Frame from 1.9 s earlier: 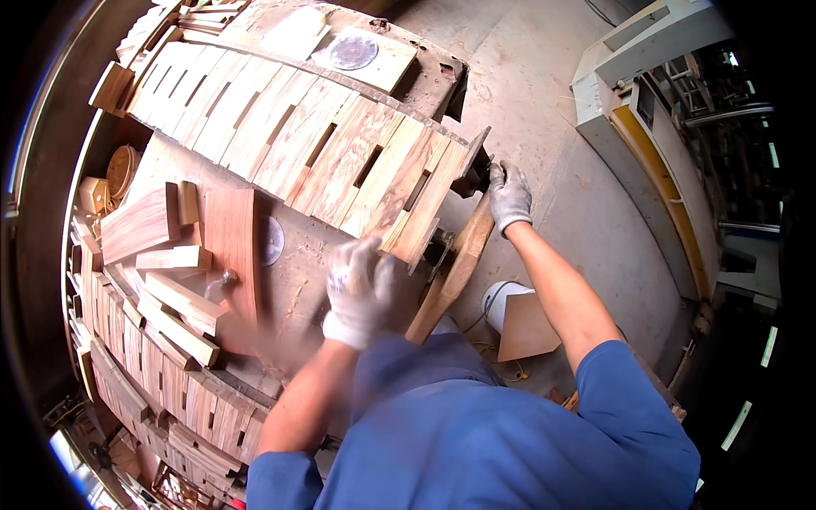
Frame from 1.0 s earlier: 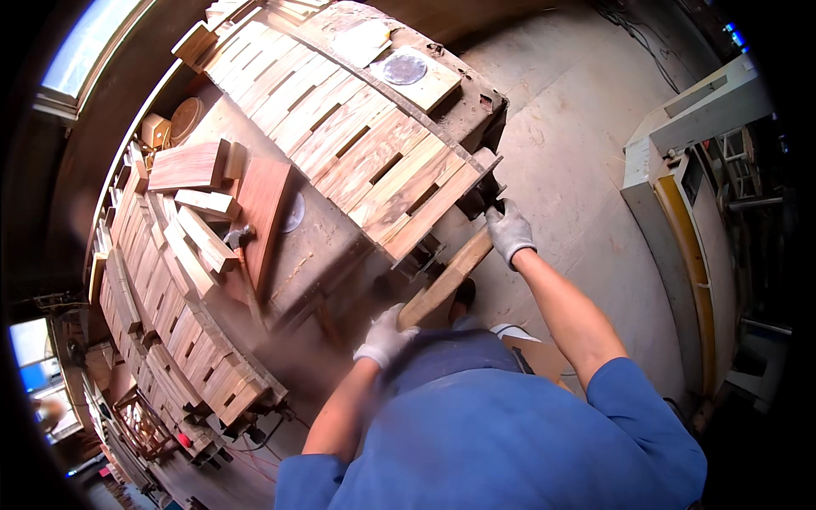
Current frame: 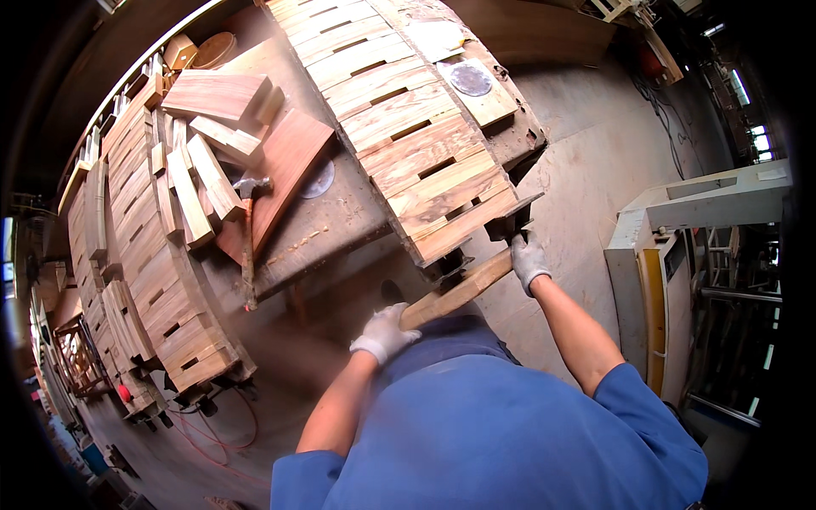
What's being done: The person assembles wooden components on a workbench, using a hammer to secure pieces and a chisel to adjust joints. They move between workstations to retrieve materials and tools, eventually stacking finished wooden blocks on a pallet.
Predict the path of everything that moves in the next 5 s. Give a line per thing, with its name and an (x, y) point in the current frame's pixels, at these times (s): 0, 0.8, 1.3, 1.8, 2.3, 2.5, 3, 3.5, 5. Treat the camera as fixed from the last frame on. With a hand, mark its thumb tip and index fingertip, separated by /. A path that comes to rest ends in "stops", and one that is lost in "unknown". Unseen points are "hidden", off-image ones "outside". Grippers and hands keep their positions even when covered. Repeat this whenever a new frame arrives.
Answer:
wooden-handled T wrench: (460, 291) (465, 310) (516, 270) (541, 249) (535, 241) (532, 240) (529, 240) (531, 242) (506, 270)
left hand: (417, 335)/(404, 304) (409, 346)/(411, 322) (487, 314)/(480, 276) (506, 296)/(494, 263) (503, 269)/(488, 253) (504, 272)/(489, 252) (504, 274)/(490, 251) (504, 281)/(494, 259) (472, 316)/(462, 319)
right hand: (518, 234)/(520, 234) (519, 262)/(529, 256) (553, 224)/(555, 231) (560, 220)/(578, 216) (557, 220)/(573, 217) (554, 211)/(568, 207) (556, 201)/(558, 203) (558, 202)/(560, 203) (533, 208)/(528, 210)

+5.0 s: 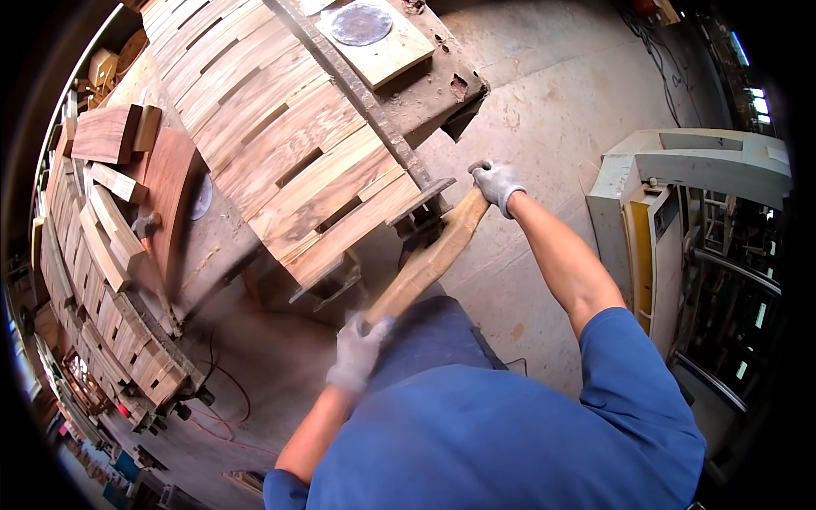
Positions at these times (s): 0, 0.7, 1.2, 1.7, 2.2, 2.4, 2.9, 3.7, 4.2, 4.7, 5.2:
wooden-handled T wrench: (433, 259) (425, 259) (428, 257) (433, 252) (433, 251) (432, 253) (428, 258) (416, 267) stops
claw hammer: (156, 269) (156, 269) (156, 269) (156, 269) (156, 269) (156, 269) (156, 269) (167, 253) (223, 299) (382, 361) (355, 328)
left hand: (387, 321)/(380, 321) (369, 301)/(365, 309) (369, 304)/(363, 311) (370, 308)/(364, 317) (374, 315)/(368, 322) (376, 320)/(368, 329) (375, 316)/(366, 313) (192, 290)/(174, 275) (266, 345)/(267, 323) (339, 355)/(337, 327) (299, 271)/(297, 237)
right hand: (475, 172)/(472, 172) (472, 179)/(483, 175) (470, 184)/(486, 182) (465, 186)/(481, 186) (459, 190)/(469, 189) (456, 185)/(461, 184) (482, 187)/(465, 201) (403, 331)/(404, 333) (289, 352)/(299, 329) (358, 347)/(361, 342) (363, 336)/(385, 325)

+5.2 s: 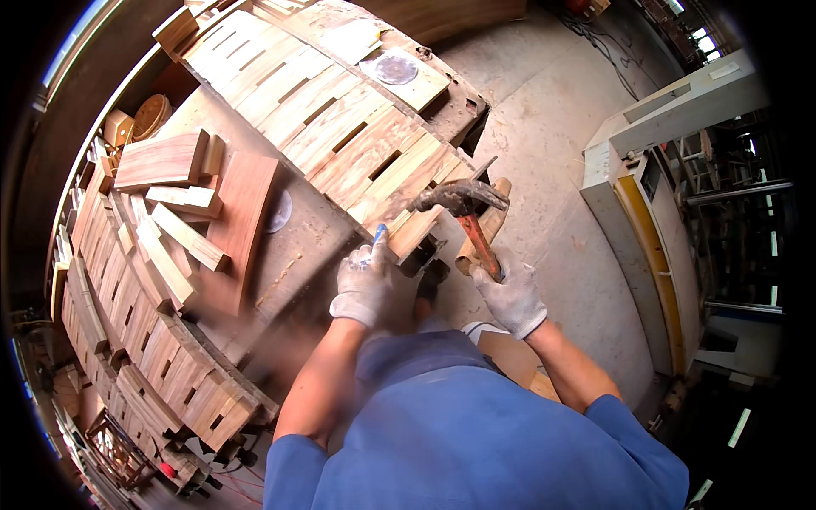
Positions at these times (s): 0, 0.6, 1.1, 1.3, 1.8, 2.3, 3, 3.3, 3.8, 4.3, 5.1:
claw hammer: (477, 238) (427, 262) (430, 264) (431, 266) (433, 260) (443, 246) (441, 252) (445, 266) (447, 266) (450, 273) (401, 222)
left hand: (384, 264)/(382, 229) (372, 253)/(364, 216) (371, 255)/(364, 215) (372, 255)/(365, 214) (371, 254)/(365, 214) (371, 254)/(365, 215) (369, 253)/(366, 214) (371, 253)/(366, 214) (371, 252)/(366, 214) (381, 262)/(370, 225) (353, 233)/(338, 200)
right hand: (474, 266)/(483, 263) (448, 298)/(464, 299) (448, 296)/(465, 295) (449, 296)/(464, 296) (450, 293)/(464, 289) (460, 280)/(472, 280) (458, 287)/(474, 286) (468, 298)/(484, 296) (468, 299)/(485, 297) (466, 304)/(480, 305) (423, 259)/(440, 255)

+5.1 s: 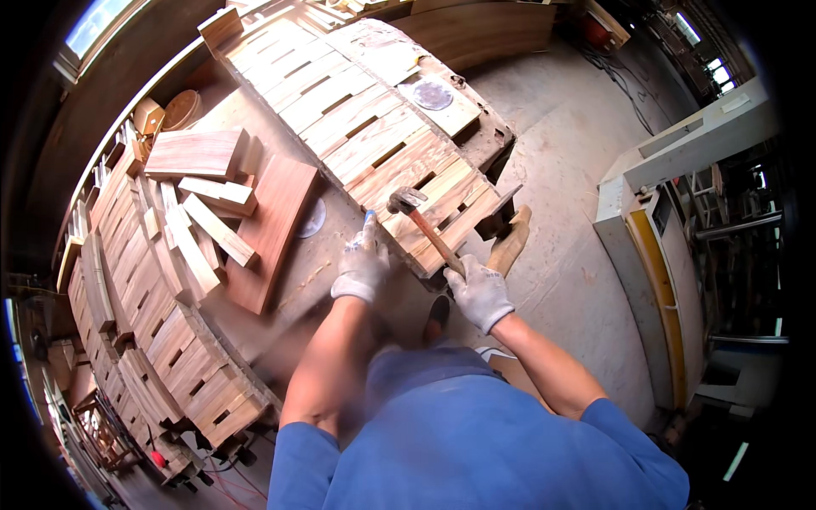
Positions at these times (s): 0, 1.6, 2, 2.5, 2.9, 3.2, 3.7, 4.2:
claw hammer: (433, 237) (452, 241) (541, 198) (536, 208) (503, 233) (420, 257) (329, 258) (314, 247)
left hand: (382, 247)/(370, 213) (371, 245)/(369, 214) (409, 216)/(401, 190) (484, 204)/(465, 183) (457, 216)/(438, 201) (435, 257)/(427, 252) (337, 267)/(323, 257) (410, 288)/(403, 294)
right hand: (449, 274)/(464, 273) (468, 280)/(477, 285) (537, 238)/(538, 252) (545, 242)/(554, 264) (523, 261)/(533, 285) (451, 305)/(457, 302) (500, 279)/(498, 279) (530, 221)/(540, 217)

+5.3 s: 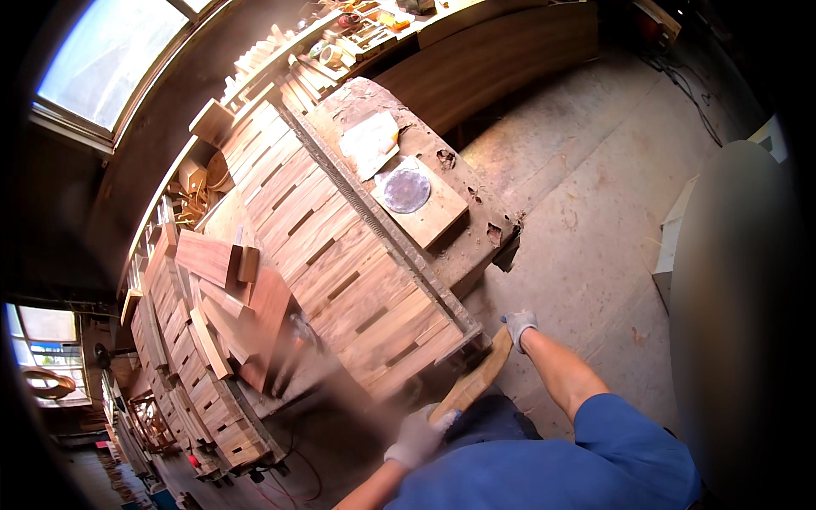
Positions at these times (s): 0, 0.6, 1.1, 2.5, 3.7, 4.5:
wooden-handled T wrench: (477, 379) (478, 377) (479, 377) (495, 386) (436, 416) (424, 409)
left hand: (458, 414)/(444, 407) (475, 412)/(453, 392) (470, 413)/(470, 384) (486, 424)/(477, 397) (391, 431)/(390, 416) (379, 418)/(377, 405)
right hand: (503, 317)/(509, 319) (489, 321)/(490, 327) (486, 323)/(487, 329) (502, 335)/(501, 343) (490, 372)/(501, 370) (486, 364)/(494, 365)

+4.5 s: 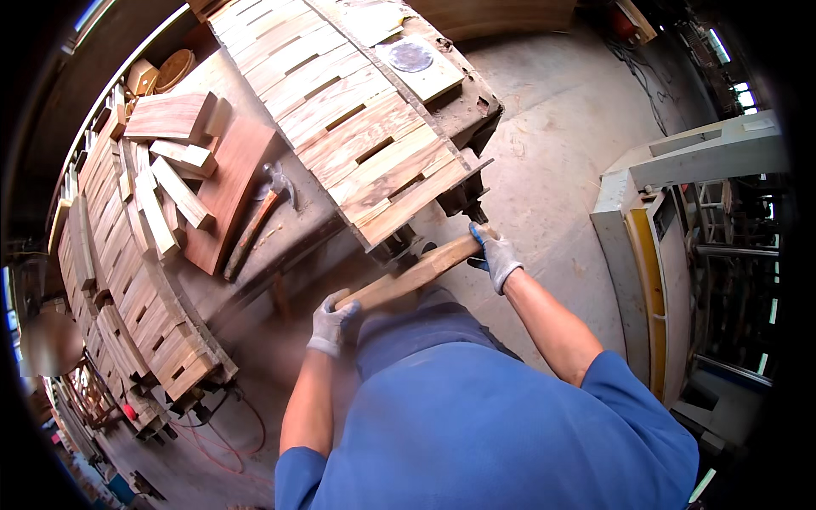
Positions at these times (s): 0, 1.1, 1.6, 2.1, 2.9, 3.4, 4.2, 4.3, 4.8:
wooden-handled T wrench: (412, 277) (410, 280) (410, 281) (406, 281) (400, 288) (402, 288) (401, 294) (399, 297) (407, 287)
left hand: (352, 303)/(346, 291) (350, 307)/(341, 295) (351, 305)/(343, 292) (357, 303)/(354, 295) (360, 313)/(349, 315) (363, 313)/(362, 301) (377, 318)/(368, 298) (380, 319)/(370, 297) (395, 310)/(392, 285)
right hand: (474, 226)/(477, 234) (429, 241)/(445, 246) (433, 242)/(449, 247) (432, 243)/(448, 248) (427, 236)/(428, 238) (450, 234)/(450, 240) (430, 247)/(431, 255) (424, 249)/(424, 257) (421, 244)/(420, 253)

